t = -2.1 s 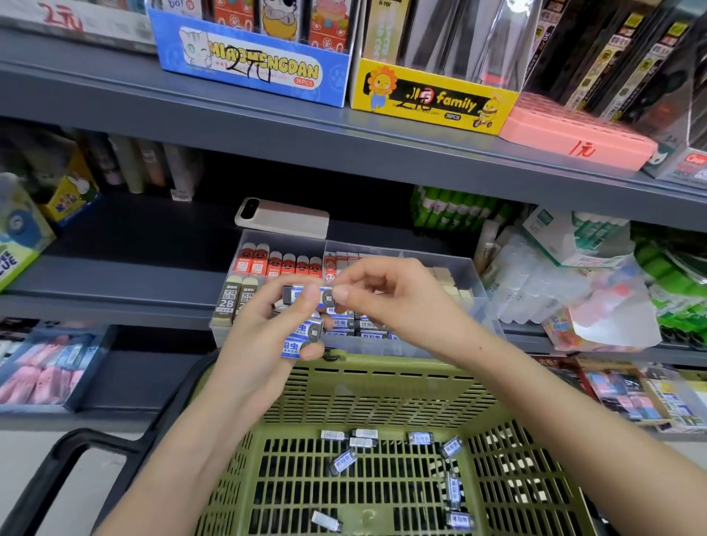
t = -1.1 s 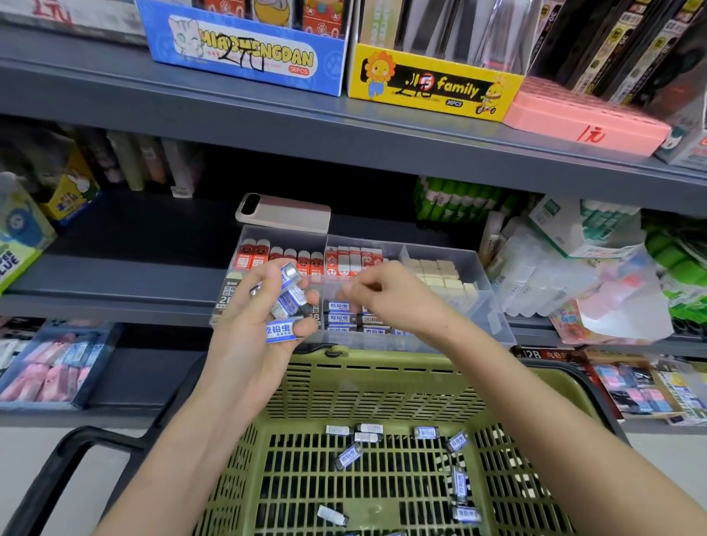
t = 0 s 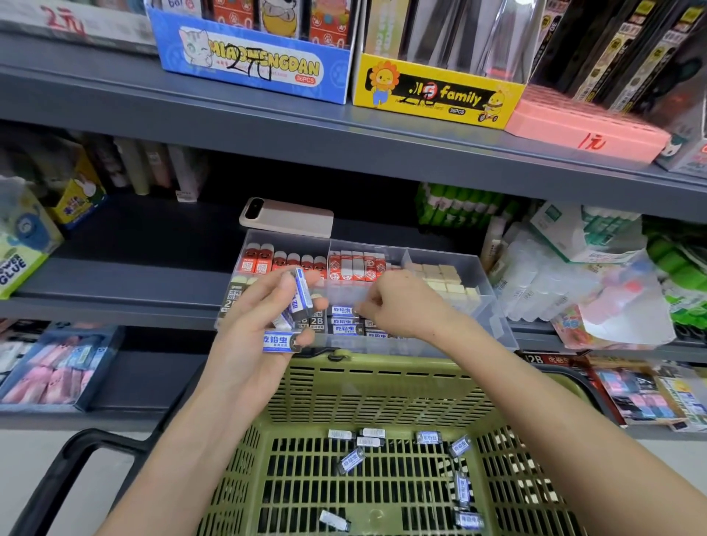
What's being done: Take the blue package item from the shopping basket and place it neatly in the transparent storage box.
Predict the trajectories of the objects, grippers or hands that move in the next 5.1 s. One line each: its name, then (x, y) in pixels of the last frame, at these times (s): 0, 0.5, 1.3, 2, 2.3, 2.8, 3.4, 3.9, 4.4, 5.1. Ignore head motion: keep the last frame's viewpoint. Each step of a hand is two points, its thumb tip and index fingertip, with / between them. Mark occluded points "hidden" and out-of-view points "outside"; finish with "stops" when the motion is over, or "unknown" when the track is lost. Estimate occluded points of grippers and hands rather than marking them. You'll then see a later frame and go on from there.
blue-labelled eraser: (302, 290) (321, 291) (350, 310) hidden hidden hidden hidden hidden hidden hidden
blue-labelled eraser: (279, 341) (288, 340) (275, 328) (280, 326) (321, 294) hidden hidden hidden hidden hidden
blue-labelled eraser: (286, 317) (283, 297) (278, 302) (279, 298) (279, 297) (276, 285) (326, 289) (411, 301) (391, 330) hidden
left hand: (293, 280)/(309, 272) (312, 285)/(321, 273) (279, 274)/(302, 271) (254, 266)/(291, 267) (252, 268)/(291, 265) (270, 280)/(295, 262) (336, 300)/(335, 280) (407, 348)/(403, 300) (355, 371)/(351, 333) (348, 374)/(350, 332)
right hand: (356, 301)/(380, 321) (322, 305)/(322, 310) (357, 310)/(359, 304) (291, 320)/(291, 293) (335, 292)/(340, 290) (354, 292)/(363, 309) (337, 311)/(337, 301) (414, 284)/(407, 277) (378, 322)/(371, 320) (363, 304)/(367, 327)

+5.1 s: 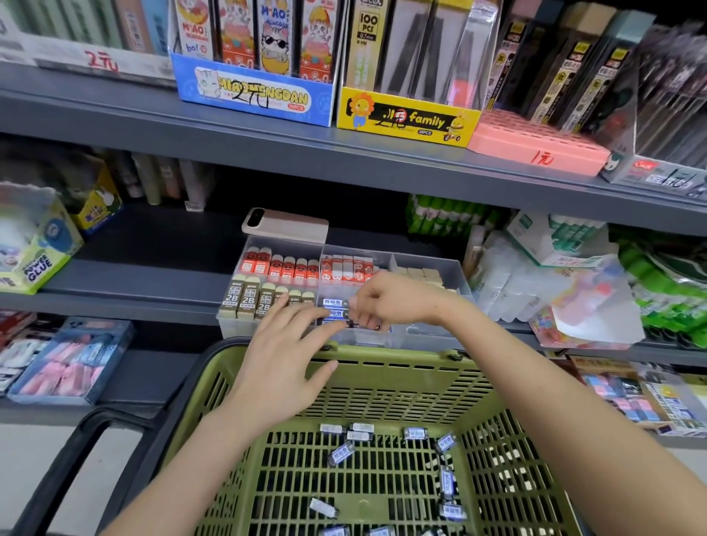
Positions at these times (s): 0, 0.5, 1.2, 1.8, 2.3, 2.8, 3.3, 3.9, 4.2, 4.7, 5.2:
blue-labelled eraser: (340, 453) (340, 453) (340, 453) (344, 453) (363, 440) (336, 467) (343, 505) (357, 480) (341, 459) (332, 466) hidden
blue-labelled eraser: (331, 428) (331, 428) (331, 428) hidden hidden (350, 471) hidden hidden hidden hidden hidden
blue-labelled eraser: (415, 433) (415, 433) (415, 433) (394, 435) (375, 437) (343, 453) hidden hidden hidden hidden hidden
blue-labelled eraser: (446, 482) (446, 482) (446, 482) hidden hidden (447, 473) (401, 464) (395, 461) (378, 439) (371, 443) (338, 341)
blue-labelled eraser: (452, 512) (452, 512) (452, 512) (452, 512) (452, 512) (452, 512) (452, 512) (439, 513) (427, 492) (401, 442) (378, 305)
left hand: (335, 362)/(338, 326) (334, 364)/(338, 324) (331, 366)/(334, 341) (356, 457)/(341, 417) (361, 439)/(375, 437) (354, 436)/(366, 452) (391, 464)/(378, 477) (408, 448)/(386, 457) (390, 419)/(372, 434) (387, 427)/(368, 432) (347, 327)/(331, 351)
right hand: (350, 300)/(354, 321) (351, 311)/(334, 304) (401, 357)/(390, 356) (436, 452)/(417, 431) (370, 453)/(376, 451) (433, 473)/(449, 452) (393, 483)/(395, 454) (433, 525)/(440, 501) (426, 517)/(433, 502) (393, 439)/(388, 417) (371, 306)/(375, 291)

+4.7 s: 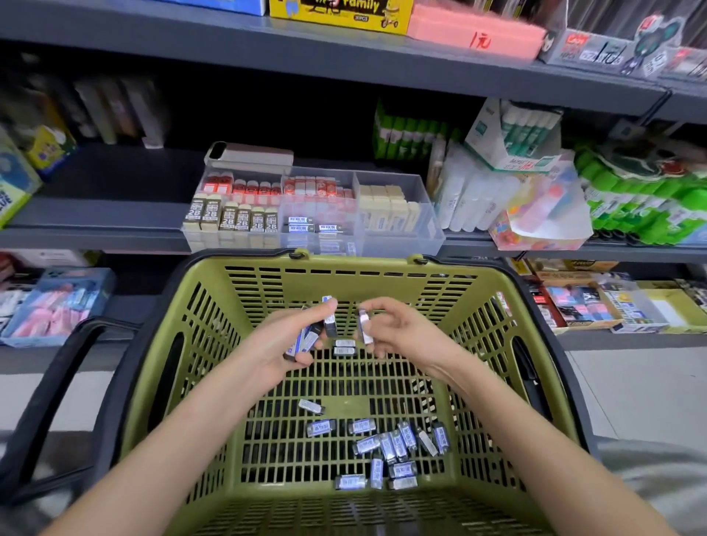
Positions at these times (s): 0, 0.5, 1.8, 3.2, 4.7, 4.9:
blue-labelled eraser: (300, 344) hidden (268, 225) (251, 234) (254, 242) (249, 242)
blue-labelled eraser: (329, 314) (287, 222) (288, 191) (325, 224) (329, 203) (326, 211)
blue-labelled eraser: (363, 325) (334, 205) (317, 201) hidden hidden hidden
left hand: (345, 305)/(334, 320) (297, 212)/(286, 237) (289, 179)/(298, 206) (245, 188)/(277, 214) (262, 197)/(272, 223) (255, 197)/(269, 220)
right hand: (358, 326)/(355, 312) (332, 213)/(335, 200) (316, 181)/(312, 196) (326, 210)/(341, 221) (344, 192)/(350, 207) (338, 195)/(342, 197)

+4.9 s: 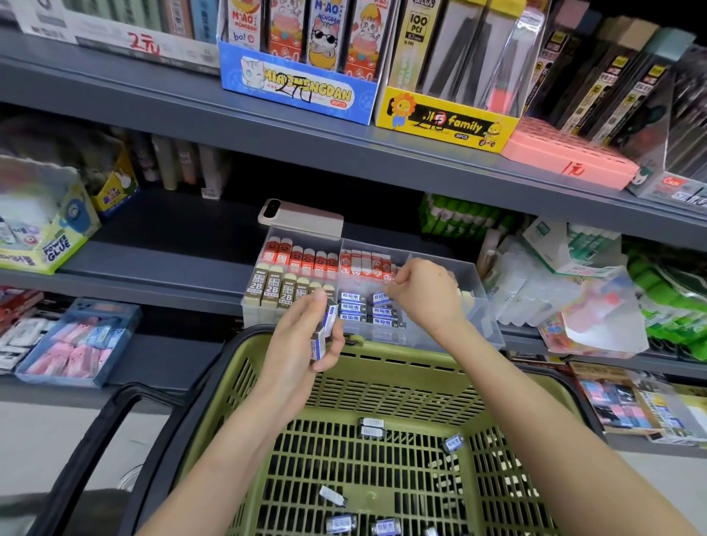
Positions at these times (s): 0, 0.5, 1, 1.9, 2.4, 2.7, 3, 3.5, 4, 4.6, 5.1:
blue-labelled eraser: (319, 346) (318, 349) (325, 354) (351, 319) (347, 314) (361, 311) hidden hidden hidden hidden hidden
blue-labelled eraser: (329, 320) (333, 323) (344, 332) hidden hidden hidden hidden hidden hidden hidden hidden
blue-labelled eraser: (453, 443) (453, 443) (453, 443) (453, 443) (453, 443) (453, 443) (453, 443) (453, 443) (450, 445) (430, 454) (354, 474)
blue-labelled eraser: (372, 422) (372, 422) (372, 422) (372, 422) (372, 422) (372, 422) (372, 422) (372, 422) (374, 427) (375, 432) (358, 456)
blue-labelled eraser: (372, 432) (372, 432) (372, 432) (372, 432) (372, 432) (372, 432) (372, 432) (372, 432) (372, 435) (371, 438) (354, 464)
left hand: (327, 292)/(336, 315) (321, 293)/(341, 316) (326, 293)/(363, 321) (350, 312)/(349, 297) (360, 318)/(341, 303) (275, 273)/(278, 267) (309, 289)/(302, 275) (386, 372)/(385, 363) (381, 438)/(390, 408) (381, 436)/(375, 419) (381, 444)/(379, 445)
right hand: (395, 281)/(398, 282) (390, 282)/(397, 296) (345, 316)/(340, 310) (393, 308)/(387, 304) (353, 309)/(356, 312) (370, 297)/(371, 305) (356, 308)/(361, 322) (439, 410)/(435, 413) (460, 460)/(450, 431) (432, 465)/(434, 458) (393, 484)/(394, 467)

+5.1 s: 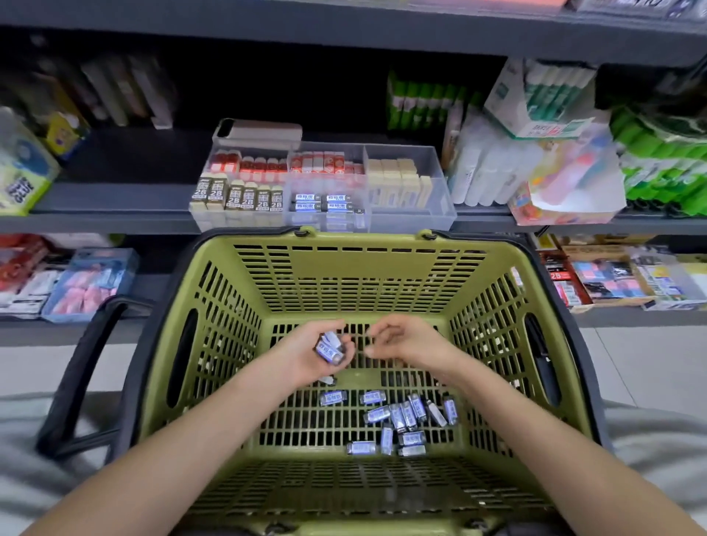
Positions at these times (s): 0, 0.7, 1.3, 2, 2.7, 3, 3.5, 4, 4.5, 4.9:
blue-labelled eraser: (418, 407) (396, 366) (376, 326) (362, 279) (311, 195) (304, 202) hidden hidden hidden hidden
blue-labelled eraser: (408, 414) (405, 400) (364, 328) (327, 278) (228, 221) (231, 228) (242, 231) (290, 201) (312, 180) hidden
blue-labelled eraser: (398, 418) (395, 403) (354, 330) (308, 290) (186, 215) (193, 221) (207, 224) (254, 188) (239, 181) (248, 190)
left hand: (351, 326)/(351, 329) (340, 323)/(342, 331) (352, 310)/(363, 332) (322, 270)/(319, 267) (218, 205)/(206, 208) (220, 211)/(210, 214) (230, 215)/(225, 218) (289, 189)/(282, 167) (230, 149)/(242, 160) (214, 162)/(254, 175)
right hand: (361, 355)/(364, 343) (391, 413)/(401, 389) (356, 347)/(359, 323) (357, 279)/(353, 253) (316, 189)/(313, 171) (306, 200)/(314, 209) (305, 183)/(318, 208) (280, 223)/(276, 185) (315, 167)/(326, 165) (307, 194)/(327, 201)

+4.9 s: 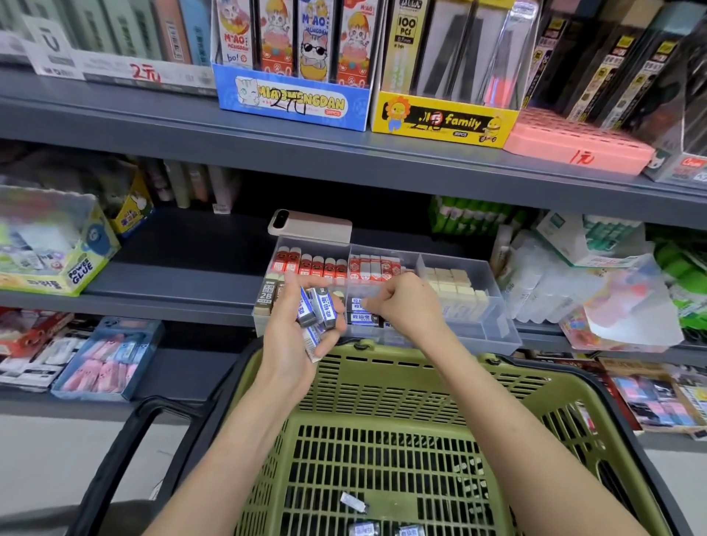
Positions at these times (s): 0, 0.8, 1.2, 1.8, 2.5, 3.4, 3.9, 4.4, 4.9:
blue-labelled eraser: (324, 306) (381, 272) (365, 293) hidden hidden hidden hidden hidden hidden
left hand: (292, 274)/(329, 290) (294, 267)/(320, 298) (295, 263)/(326, 302) (317, 276)/(356, 285) (334, 310)/(348, 286) (366, 300)/(367, 293) (366, 302)/(370, 314) (356, 327)/(353, 286) (364, 311)/(352, 280)
right hand: (365, 299)/(388, 312) (384, 272)/(388, 270) (373, 285)/(379, 295) (320, 321)/(307, 284) (402, 307)/(413, 306) (361, 298)/(361, 317) (394, 275)/(383, 275) (404, 311)/(401, 313) (389, 290)/(385, 300)

